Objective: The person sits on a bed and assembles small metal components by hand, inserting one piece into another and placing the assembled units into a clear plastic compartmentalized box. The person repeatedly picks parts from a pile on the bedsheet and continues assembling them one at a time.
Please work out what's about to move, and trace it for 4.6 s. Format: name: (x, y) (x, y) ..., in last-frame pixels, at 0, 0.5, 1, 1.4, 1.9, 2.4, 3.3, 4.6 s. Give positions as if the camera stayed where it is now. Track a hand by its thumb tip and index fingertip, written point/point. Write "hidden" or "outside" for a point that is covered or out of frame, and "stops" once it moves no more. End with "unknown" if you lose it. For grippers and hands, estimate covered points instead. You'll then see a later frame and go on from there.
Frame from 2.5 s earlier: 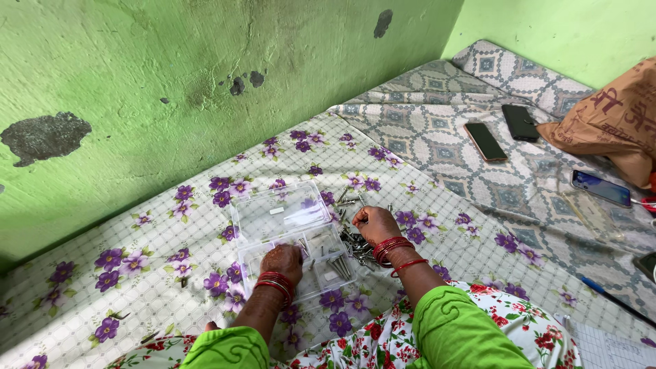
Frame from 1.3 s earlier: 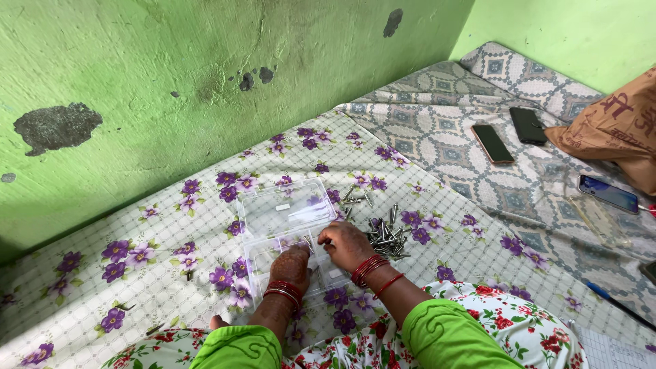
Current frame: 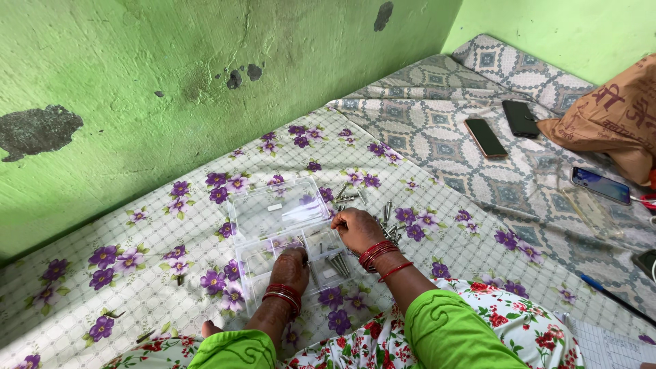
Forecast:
left hand: (305, 266)/(305, 260) (300, 267)/(308, 254) (292, 221)/(293, 213) (289, 217)/(291, 211) (292, 207)/(295, 203) (290, 208)/(293, 205) (271, 198)/(274, 197) (346, 280)/(353, 255)
right hand: (338, 229)/(334, 228) (367, 209)/(363, 208) (382, 218)/(378, 216) (374, 221)/(365, 218) (376, 224)/(377, 224) (380, 224)/(379, 223) (375, 212)/(374, 208) (355, 232)/(341, 233)

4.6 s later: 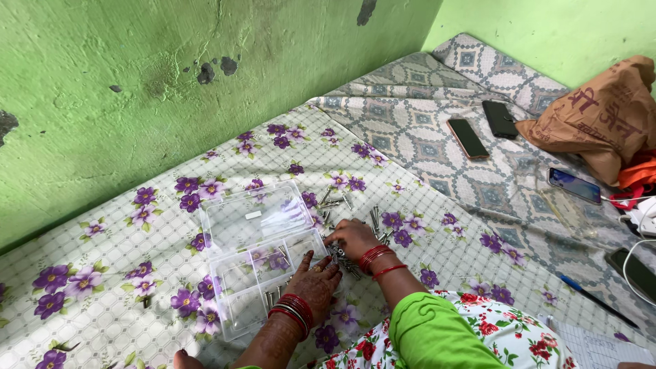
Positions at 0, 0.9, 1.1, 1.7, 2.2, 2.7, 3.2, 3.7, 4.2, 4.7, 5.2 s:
small metal screw: hidden hidden hidden hidden (321, 246) (326, 258) (266, 245) hidden hidden hidden hidden
left hand: (332, 299)/(339, 271) (320, 291)/(330, 272) (320, 292)/(330, 274) (320, 288)/(332, 273) (321, 251)/(317, 244) (326, 258)/(328, 251) (271, 246)/(270, 242) (276, 253)/(277, 252) (285, 248)/(284, 240) (285, 239)/(284, 231) (289, 236)/(289, 230)
right hand: (340, 244)/(326, 245) (365, 233)/(363, 230) (349, 251)/(351, 250) (344, 259)/(346, 258) (327, 249)/(325, 243) (331, 261)/(323, 251) (373, 209)/(372, 204) (369, 234)/(363, 231) (366, 254)/(353, 249) (363, 265)/(360, 263) (364, 279)/(369, 264)

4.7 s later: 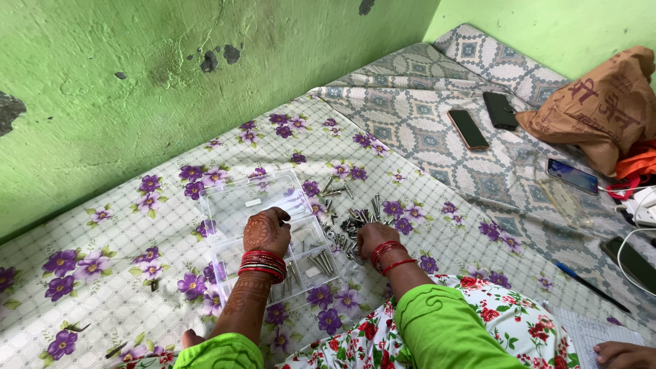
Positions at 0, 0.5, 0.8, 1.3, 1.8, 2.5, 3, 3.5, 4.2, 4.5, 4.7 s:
left hand: (289, 225)/(287, 217) (292, 222)/(293, 216) (314, 239)/(317, 233) (306, 240)/(308, 235) (304, 239)/(301, 234) (297, 230)/(294, 226) (297, 231)/(293, 226) (279, 233)/(275, 233) (266, 242)/(264, 241) (268, 251)/(270, 249) (268, 252)/(269, 251)
right hand: (365, 253)/(362, 250) (366, 266)/(371, 252) (364, 252)/(360, 251) (352, 244)/(350, 242) (310, 238)/(310, 233) (297, 233)/(302, 227) (297, 233)/(300, 229) (308, 229)/(306, 223) (368, 241)/(372, 238) (368, 241)/(373, 240) (363, 246)/(365, 242)

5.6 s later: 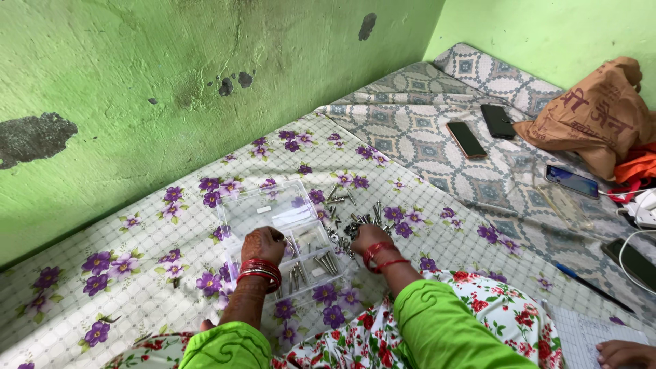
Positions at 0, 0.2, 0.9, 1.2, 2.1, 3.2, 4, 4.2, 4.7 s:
small metal screw: hidden (334, 230) (305, 235) (308, 232) (307, 226) (331, 227) (313, 230) (273, 217) hidden
left hand: (285, 241)/(280, 239) (287, 238)/(284, 234) (303, 240)/(300, 234) (309, 234)/(306, 229) (306, 227)/(304, 225) (329, 231)/(331, 222) (311, 232)/(306, 229) (275, 223)/(274, 219) (273, 238)/(275, 237)
right hand: (356, 245)/(360, 241) (339, 237)/(336, 230) (316, 234)/(313, 232) (314, 231)/(312, 228) (310, 231)/(312, 224) (333, 228)/(328, 218) (314, 229)/(316, 228) (336, 209)/(337, 205) (376, 196)/(377, 197)

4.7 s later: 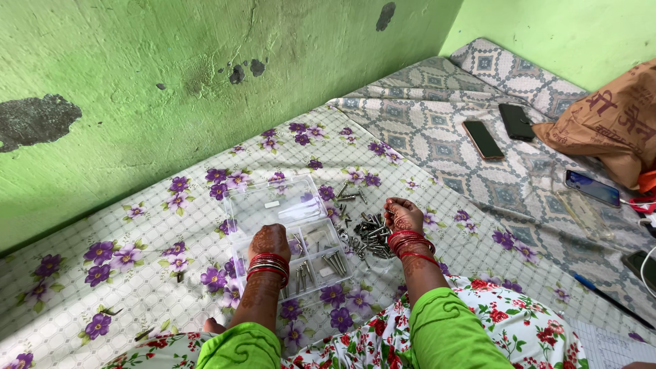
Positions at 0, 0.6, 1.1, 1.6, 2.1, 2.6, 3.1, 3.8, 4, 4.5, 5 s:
small metal screw: hidden hidden hidden (365, 223) (338, 227) (323, 238) stops
left hand: (280, 241)/(282, 239) (281, 240)/(284, 237) (280, 236)/(283, 230) (299, 232)/(297, 230) (321, 240)/(319, 233) (327, 240)/(320, 238) (328, 240)/(322, 233) (329, 244)/(323, 238) (324, 237)/(320, 234) stops
right hand: (389, 201)/(390, 201) (380, 227)/(378, 226) (364, 240)/(373, 237) (366, 225)/(367, 222) (343, 227)/(342, 223) (327, 239)/(325, 235) (326, 240)/(325, 235) (325, 242)/(325, 235) (325, 240)/(325, 236) (331, 238)/(332, 229) (328, 241)/(330, 232)

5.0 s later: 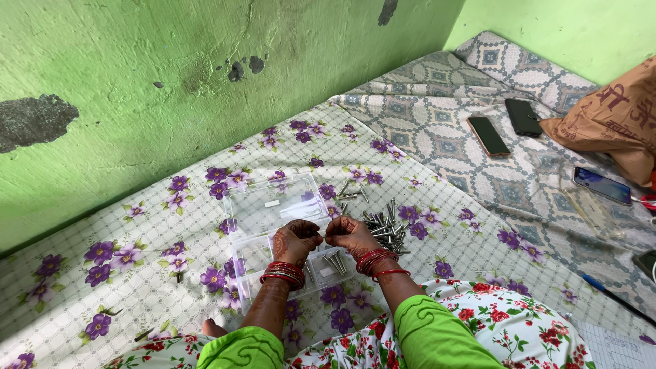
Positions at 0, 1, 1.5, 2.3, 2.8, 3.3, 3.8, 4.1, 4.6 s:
small metal screw: (323, 237) (313, 232) (287, 232) hidden hidden hidden hidden hidden hidden
small metal screw: hidden hidden hidden hidden hidden (365, 223) (361, 220) (357, 217) (351, 218)
left hand: (321, 238)/(317, 229) (312, 234)/(309, 231) (286, 232)/(285, 228) (289, 251)/(294, 247) (294, 243)/(298, 236) (302, 239)/(304, 236) (306, 236)/(305, 234) (305, 235)/(306, 234) (302, 229)/(302, 227)
right hand: (328, 240)/(330, 232) (329, 234)/(330, 228) (374, 211)/(375, 209) (370, 238)/(367, 236) (369, 245)/(367, 244) (361, 228)/(360, 219) (366, 217)/(360, 214) (364, 219)/(356, 218) (355, 218)/(356, 219)

